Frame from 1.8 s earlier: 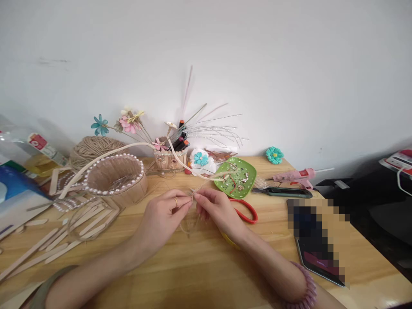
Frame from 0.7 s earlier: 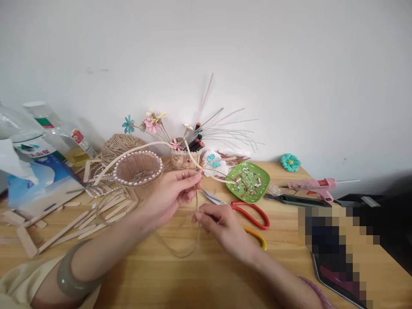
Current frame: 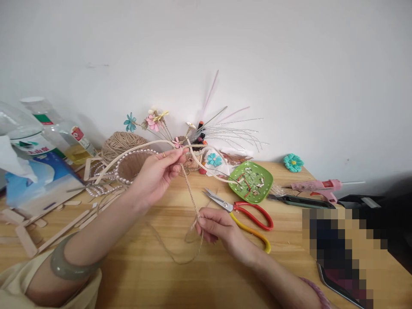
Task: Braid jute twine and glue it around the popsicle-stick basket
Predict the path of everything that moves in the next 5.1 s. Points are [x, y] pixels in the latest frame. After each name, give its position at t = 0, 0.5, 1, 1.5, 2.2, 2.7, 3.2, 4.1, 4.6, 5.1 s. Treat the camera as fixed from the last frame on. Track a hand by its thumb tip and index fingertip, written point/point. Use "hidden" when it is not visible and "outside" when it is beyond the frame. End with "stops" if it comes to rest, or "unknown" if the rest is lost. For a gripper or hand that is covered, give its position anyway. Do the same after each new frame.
partly braided jute twine strands: [194, 206] [177, 221] [203, 206] [201, 209] [204, 190] [217, 193] [213, 197] [215, 204] [214, 201] [217, 198]
left hand: [182, 153]/[188, 149] [165, 143]/[168, 141] [204, 216]/[204, 222] [199, 212]/[200, 223] [203, 187]/[201, 194] [218, 200]/[212, 206] [213, 198]/[208, 207] [214, 207]/[211, 211] [214, 204]/[206, 205] [212, 209]/[215, 213]
right hand: [196, 218]/[201, 235] [178, 235]/[188, 258] [200, 211]/[205, 227] [203, 213]/[208, 229] [215, 201]/[215, 209] [223, 187]/[221, 197] [220, 186]/[210, 198] [216, 195]/[220, 211] [215, 195]/[223, 208] [218, 192]/[223, 207]

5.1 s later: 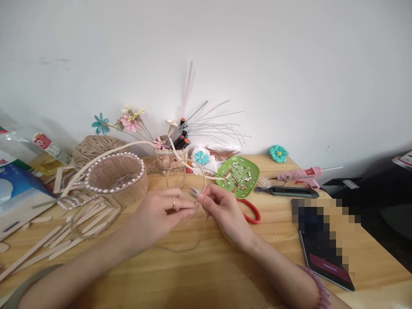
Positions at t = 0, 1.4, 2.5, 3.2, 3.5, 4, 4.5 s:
partly braided jute twine strands: [198, 197] [182, 202] [188, 190] [199, 199] [198, 199] [194, 199] [194, 200]
left hand: [194, 210]/[198, 214] [184, 181]/[179, 191] [186, 186]/[185, 196] [199, 208]/[197, 216] [198, 203]/[198, 210] [194, 200]/[191, 209] [194, 201]/[189, 205]
right hand: [197, 192]/[205, 207] [181, 211]/[183, 228] [198, 202]/[199, 209] [200, 190]/[197, 201] [203, 185]/[202, 194] [194, 200]/[195, 202] [197, 197]/[198, 206]

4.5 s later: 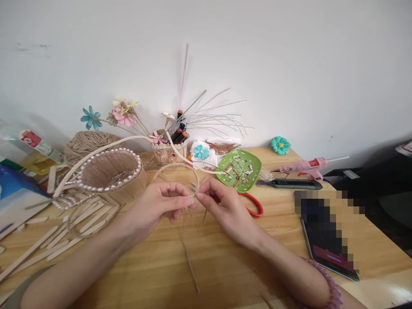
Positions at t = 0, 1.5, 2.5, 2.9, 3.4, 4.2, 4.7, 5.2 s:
partly braided jute twine strands: [195, 196] [182, 203] [187, 201] [188, 190] [188, 185] [199, 194] [198, 198] [197, 199]
left hand: [195, 197]/[190, 201] [185, 183]/[168, 203] [185, 204]/[181, 210] [187, 182]/[187, 189] [188, 186]/[185, 194] [200, 199]/[199, 205] [197, 201]/[192, 207] [200, 208]/[192, 210]
right hand: [197, 193]/[199, 202] [181, 212]/[188, 230] [191, 204]/[189, 213] [190, 208]/[189, 219] [227, 181]/[219, 173] [201, 186]/[208, 208] [197, 190]/[210, 206] [197, 189]/[208, 203]

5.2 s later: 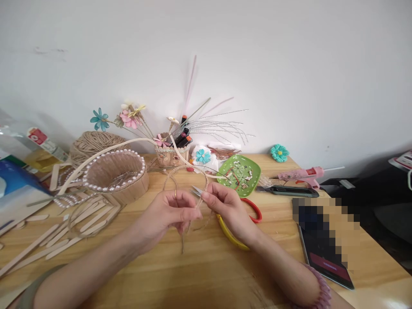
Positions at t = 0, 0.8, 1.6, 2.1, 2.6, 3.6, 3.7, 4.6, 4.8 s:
partly braided jute twine strands: [200, 202] [193, 203] [192, 202] [192, 206] [191, 204] [193, 195] [199, 202] [193, 200] [193, 200]
left hand: [203, 211]/[194, 212] [191, 194]/[188, 196] [171, 184]/[169, 182] [188, 209]/[185, 228] [182, 203]/[182, 221] [197, 197]/[193, 206] [201, 206]/[197, 215] [195, 201]/[194, 210] [192, 202]/[193, 212]
right hand: [200, 192]/[210, 206] [188, 206]/[198, 223] [186, 209]/[186, 222] [186, 209]/[198, 225] [190, 207]/[195, 220] [210, 203]/[205, 209] [210, 190]/[204, 193] [193, 202]/[187, 209] [196, 204]/[190, 202]

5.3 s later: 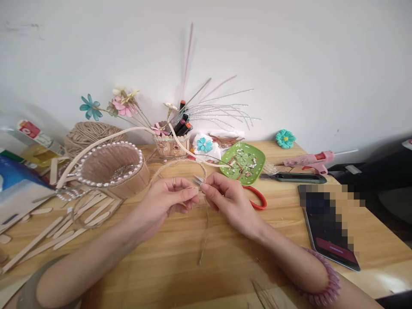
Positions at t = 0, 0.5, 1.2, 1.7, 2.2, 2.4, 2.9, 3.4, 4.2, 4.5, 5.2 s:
partly braided jute twine strands: [200, 191] [204, 193] [200, 187] [190, 195] [195, 191] [196, 190] [193, 191] [191, 184] [206, 191] [206, 192] [200, 191]
left hand: [200, 190]/[196, 195] [203, 201]/[206, 207] [197, 208]/[191, 211] [191, 171]/[183, 191] [196, 201]/[200, 192] [191, 194]/[196, 202] [190, 191]/[191, 201] [191, 178]/[191, 184] [207, 194]/[204, 205] [205, 195]/[205, 205] [200, 191]/[196, 199]
right hand: [200, 184]/[206, 198] [204, 182]/[210, 196] [198, 185]/[203, 201] [188, 200]/[194, 212] [193, 193]/[200, 209] [194, 192]/[197, 205] [195, 194]/[196, 205] [195, 205]/[189, 203] [204, 181]/[194, 192] [204, 179]/[197, 192] [197, 188]/[203, 196]

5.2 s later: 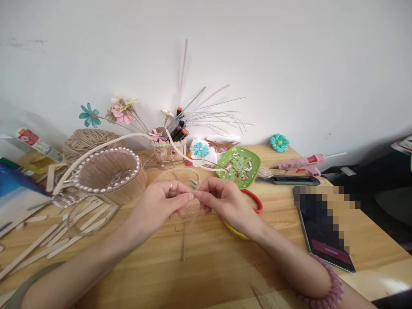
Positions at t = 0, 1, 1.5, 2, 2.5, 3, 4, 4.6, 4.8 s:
partly braided jute twine strands: [194, 195] [199, 185] [188, 195] [185, 196] [189, 196] [186, 182] [199, 194] stops
left hand: [195, 195]/[191, 203] [186, 196]/[182, 199] [188, 180]/[186, 188] [188, 188]/[194, 192] [188, 198]/[186, 205] [187, 175]/[184, 182] [199, 197]/[199, 202] [197, 196]/[193, 200] [197, 194]/[192, 197]
right hand: [191, 192]/[198, 200] [198, 183]/[197, 196] [187, 200]/[190, 215] [184, 206]/[194, 224] [194, 198]/[195, 208] [201, 199]/[200, 206] [198, 185]/[205, 205] [195, 189]/[203, 200] [197, 186]/[206, 197]

